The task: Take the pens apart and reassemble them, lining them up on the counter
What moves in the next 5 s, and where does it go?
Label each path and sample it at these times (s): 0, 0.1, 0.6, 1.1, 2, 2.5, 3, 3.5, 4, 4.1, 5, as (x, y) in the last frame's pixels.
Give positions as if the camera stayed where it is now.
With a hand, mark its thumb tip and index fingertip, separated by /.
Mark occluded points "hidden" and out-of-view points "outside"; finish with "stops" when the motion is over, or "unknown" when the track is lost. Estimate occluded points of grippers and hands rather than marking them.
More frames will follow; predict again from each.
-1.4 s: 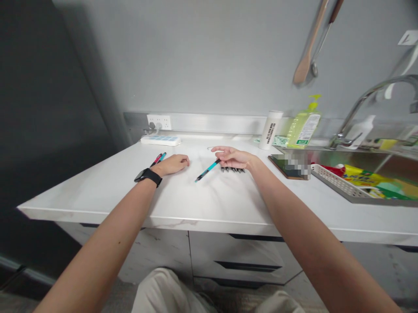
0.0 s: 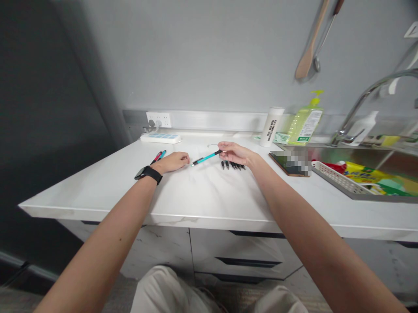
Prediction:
teal and black pen: (207, 157) (209, 156) (210, 153) (206, 156) (210, 146) (205, 157) (213, 140) (207, 156) (203, 157) (219, 150) (202, 156)
left hand: (186, 161)/(188, 165) (186, 162)/(188, 165) (187, 162)/(188, 165) (186, 162)/(188, 165) (187, 162)/(188, 165) (187, 162)/(188, 164) (187, 162)/(188, 165) (186, 162)/(188, 165) (187, 162)/(189, 164) (187, 162)/(188, 165) (199, 159)/(198, 158)
right hand: (218, 150)/(220, 146) (218, 150)/(218, 144) (218, 150)/(216, 146) (218, 152)/(215, 147) (218, 156)/(216, 148) (218, 152)/(218, 146) (219, 146)/(220, 146) (218, 147)/(218, 146) (218, 156)/(216, 148) (219, 159)/(215, 149) (212, 153)/(213, 151)

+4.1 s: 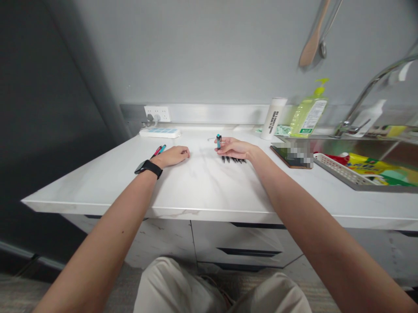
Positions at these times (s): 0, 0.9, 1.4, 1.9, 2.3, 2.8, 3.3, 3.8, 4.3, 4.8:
teal and black pen: (219, 143) (202, 150) (200, 146) (210, 145) (212, 151) (228, 158) (202, 144) (221, 153) (215, 150) (215, 146)
left hand: (187, 156)/(189, 159) (199, 152)/(198, 152) (195, 148)/(190, 144) (185, 134)/(188, 146) (188, 140)/(187, 152) (189, 141)/(187, 153) (189, 144)/(187, 154) stops
right hand: (219, 153)/(215, 142) (212, 146)/(213, 144) (209, 145)/(211, 145) (216, 144)/(216, 142) (221, 146)/(217, 140) (220, 146)/(216, 141) (218, 146)/(217, 141) (222, 156)/(220, 144) (219, 153)/(220, 144) (216, 149)/(215, 145)

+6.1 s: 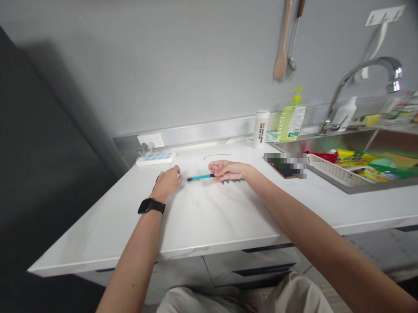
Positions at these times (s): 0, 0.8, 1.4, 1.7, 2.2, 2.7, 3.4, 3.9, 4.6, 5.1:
teal and black pen: (201, 177) (204, 174) (201, 168) (194, 173) (201, 169) (202, 177) (208, 175) (209, 177) (210, 182) (212, 185)
left hand: (180, 176)/(180, 175) (181, 177)/(181, 175) (184, 177)/(185, 175) (182, 178)/(184, 176) (184, 179)/(185, 177) (198, 180)/(201, 174) (194, 184)/(197, 178) (192, 184)/(195, 179) (187, 182)/(191, 177) (165, 183)/(166, 178)
right hand: (214, 174)/(210, 169) (212, 171)/(209, 165) (215, 164)/(215, 156) (212, 165)/(211, 158) (214, 163)/(215, 158) (209, 171)/(209, 168) (215, 174)/(215, 172) (215, 173)/(216, 172) stops

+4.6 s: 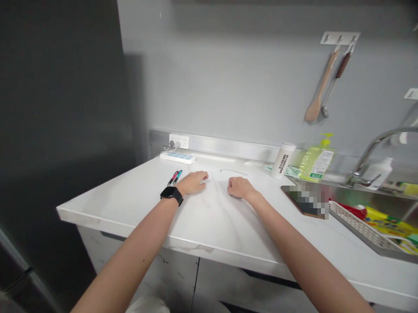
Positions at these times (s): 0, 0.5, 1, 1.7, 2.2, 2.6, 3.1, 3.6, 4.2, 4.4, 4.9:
teal and black pen: (178, 177) (183, 174) (188, 173) (204, 172) (214, 171) (219, 176) (216, 181) (219, 171) (218, 174) (219, 174) (222, 174)
left hand: (203, 183)/(207, 180) (183, 177)/(184, 174) (183, 177)/(186, 172) (194, 170)/(191, 167) (201, 169)/(200, 166) (203, 174)/(203, 167) (204, 176)/(207, 168) (203, 177)/(206, 168) (201, 176)/(205, 167) (202, 175)/(203, 169) (208, 177)/(207, 176)
right hand: (230, 184)/(231, 185) (233, 182)/(231, 186) (239, 180)/(234, 179) (228, 181)/(224, 180) (227, 183)/(223, 182) (221, 182)/(217, 180) (222, 185)/(217, 183) (222, 185)/(217, 182) (222, 186)/(217, 182) (218, 183)/(216, 181) (224, 169)/(223, 171)

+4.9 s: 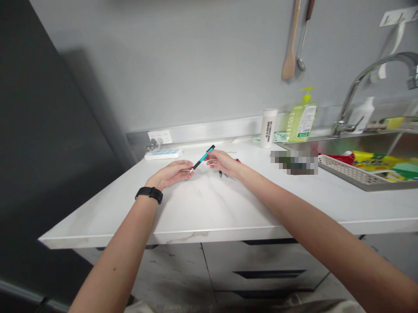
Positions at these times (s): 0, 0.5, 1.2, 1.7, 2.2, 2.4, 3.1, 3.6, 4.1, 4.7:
teal and black pen: (203, 158) (208, 168) (204, 172) (208, 172) (216, 181) (209, 179) (227, 161) (211, 164) (206, 171) (208, 167)
left hand: (193, 166)/(192, 165) (185, 171)/(180, 176) (186, 166)/(181, 172) (186, 166)/(182, 172) (186, 166)/(181, 172) (187, 166)/(181, 172) (186, 166)/(181, 173) (189, 165)/(183, 171) (182, 160)/(180, 165) (180, 161)/(177, 165)
right hand: (207, 153)/(206, 156) (211, 163)/(210, 159) (219, 167)/(220, 164) (217, 166)/(217, 163) (218, 169)/(213, 164) (219, 168)/(213, 164) (224, 175)/(218, 161) (218, 170)/(213, 157) (215, 167)/(215, 161) (220, 164)/(218, 161)

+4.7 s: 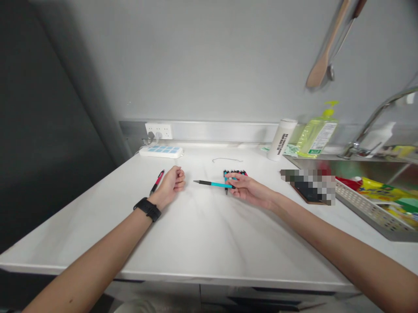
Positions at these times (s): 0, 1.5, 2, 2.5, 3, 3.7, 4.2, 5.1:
teal and black pen: (215, 184) (211, 189) (218, 187) (231, 198) (211, 187) (213, 182) stops
left hand: (183, 170)/(179, 176) (184, 169)/(180, 176) (185, 170)/(180, 177) (185, 170)/(181, 176) (186, 170)/(182, 176) (201, 182)/(200, 177) (202, 176)/(200, 178) (206, 177)/(198, 193)
right hand: (231, 184)/(228, 178) (228, 193)/(227, 179) (226, 187)/(227, 180) (226, 186)/(226, 181) (227, 190)/(227, 180) (227, 188)/(229, 179) (227, 181)/(228, 181) (227, 184)/(228, 183)

